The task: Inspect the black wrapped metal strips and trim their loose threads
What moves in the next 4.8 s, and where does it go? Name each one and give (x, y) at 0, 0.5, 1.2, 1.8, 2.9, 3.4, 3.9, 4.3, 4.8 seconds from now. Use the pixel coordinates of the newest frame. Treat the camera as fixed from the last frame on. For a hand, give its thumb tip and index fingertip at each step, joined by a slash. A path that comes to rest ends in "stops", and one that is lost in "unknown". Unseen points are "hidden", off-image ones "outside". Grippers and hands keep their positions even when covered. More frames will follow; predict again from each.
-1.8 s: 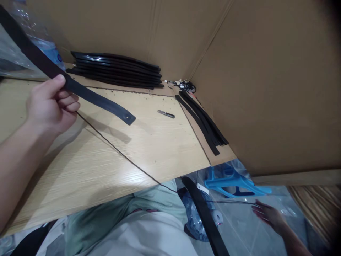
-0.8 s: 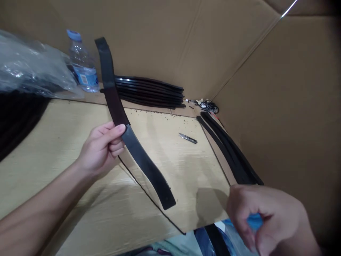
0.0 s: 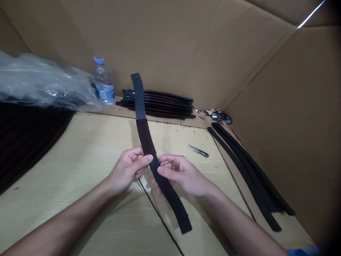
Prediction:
thin dark wrapping cord: (159, 215) (152, 195) (147, 190) (146, 191) (144, 190) stops
left hand: (151, 156)/(151, 160) (155, 157)/(147, 167) (158, 160)/(152, 168) (158, 163)/(149, 170) (158, 164)/(147, 168) (158, 164)/(153, 166) (157, 163)/(151, 166) (156, 160)/(147, 168) (158, 164)/(147, 169)
right hand: (159, 168)/(157, 170) (163, 160)/(165, 169) (162, 165)/(158, 176) (157, 170)/(164, 173) (154, 176)/(162, 174) (154, 172)/(155, 162) (158, 168)/(155, 163) (159, 167)/(162, 169) (155, 170)/(161, 168)

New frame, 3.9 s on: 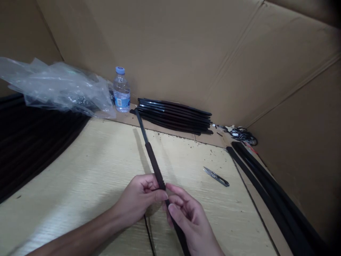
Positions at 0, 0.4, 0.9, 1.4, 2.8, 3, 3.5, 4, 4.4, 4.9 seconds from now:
black curved metal strip, partly wrapped: (161, 182) (165, 181) (166, 182) (167, 183) (170, 183) (167, 181) (171, 183) (165, 182) (169, 181) (163, 181)
left hand: (169, 194)/(161, 195) (168, 190)/(156, 198) (170, 195)/(156, 200) (170, 195)/(156, 200) (170, 196)/(157, 204) (170, 192)/(161, 202) (170, 194)/(157, 203) (173, 202)/(162, 201) (170, 196)/(160, 204) (173, 204)/(168, 200)
right hand: (170, 203)/(166, 192) (172, 203)/(174, 204) (167, 207)/(173, 201) (164, 213)/(169, 202) (167, 208)/(173, 204) (175, 199)/(176, 205) (166, 206)/(171, 204) (170, 208)/(170, 189) (171, 205)/(177, 202) (166, 219)/(175, 200)

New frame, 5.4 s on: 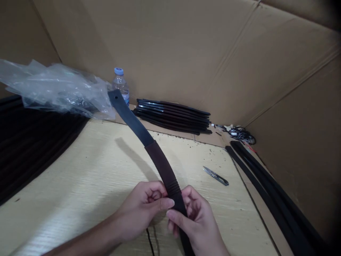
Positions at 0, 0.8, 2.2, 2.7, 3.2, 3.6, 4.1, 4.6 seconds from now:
black curved metal strip, partly wrapped: (171, 185) (171, 186) (169, 183) (164, 182) (163, 182) (171, 183) (167, 181) (162, 181)
left hand: (176, 202)/(173, 206) (176, 199)/(174, 207) (171, 195)/(168, 203) (172, 198)/(167, 195) (171, 195)/(161, 197) (170, 194)/(160, 200) (171, 197)/(161, 200) (170, 198)/(162, 200)
right hand: (167, 209)/(178, 205) (179, 190)/(179, 214) (171, 206)/(181, 210) (168, 212)/(169, 191) (173, 205)/(170, 191) (171, 211)/(177, 204) (169, 211)/(167, 192) (173, 206)/(168, 193)

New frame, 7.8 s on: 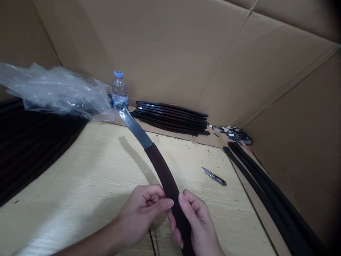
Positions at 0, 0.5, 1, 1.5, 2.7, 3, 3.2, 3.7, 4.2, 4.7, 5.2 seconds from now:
black curved metal strip, partly wrapped: (170, 186) (166, 183) (169, 182) (169, 183) (171, 184) (164, 182) (168, 181) (172, 182) (170, 181) (165, 180) (170, 182)
left hand: (174, 199)/(172, 212) (170, 194)/(162, 201) (172, 198)/(165, 209) (172, 192)/(167, 206) (174, 195)/(170, 207) (170, 193)/(161, 200) (169, 193)/(159, 205) (173, 198)/(169, 210) (175, 198)/(165, 200) (172, 198)/(163, 204) (171, 196)/(169, 206)
right hand: (179, 193)/(179, 212) (176, 197)/(174, 200) (170, 204)/(179, 208) (175, 193)/(177, 210) (179, 191)/(175, 208) (169, 203)/(169, 192) (163, 211)/(170, 202) (179, 192)/(178, 213) (171, 199)/(178, 203) (167, 212)/(175, 209) (164, 214)/(176, 206)

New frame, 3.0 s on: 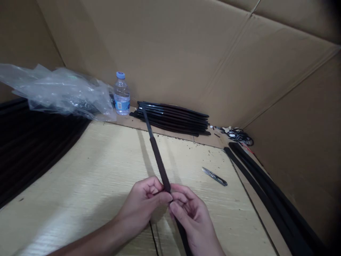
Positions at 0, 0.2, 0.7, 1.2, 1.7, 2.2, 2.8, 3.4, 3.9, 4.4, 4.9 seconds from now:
black curved metal strip, partly wrapped: (166, 181) (169, 181) (173, 182) (171, 180) (166, 179) (171, 181) (172, 183) (170, 181) (171, 180) (168, 179) (166, 179)
left hand: (172, 192)/(162, 199) (170, 192)/(160, 203) (174, 197)/(171, 208) (176, 197)/(166, 199) (174, 197)/(164, 203) (172, 195)/(170, 205) (174, 196)/(171, 207) (171, 196)/(165, 206) (169, 189)/(167, 204) (171, 190)/(163, 200) (174, 197)/(169, 200)
right hand: (171, 201)/(170, 191) (164, 210)/(171, 201) (180, 192)/(180, 211) (172, 198)/(179, 202) (168, 211)/(176, 208) (166, 212)/(177, 205) (184, 191)/(182, 211) (169, 206)/(173, 207) (169, 206)/(175, 206) (174, 200)/(176, 204) (169, 208)/(172, 185)

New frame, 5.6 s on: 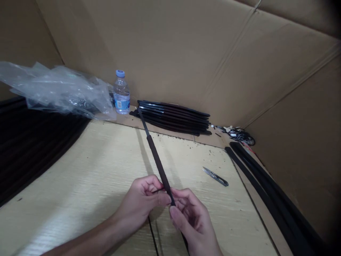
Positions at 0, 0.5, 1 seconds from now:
left hand: (173, 198)/(164, 196) (174, 201)/(163, 203) (173, 191)/(167, 200)
right hand: (173, 207)/(172, 193) (163, 224)/(175, 207) (179, 193)/(182, 202)

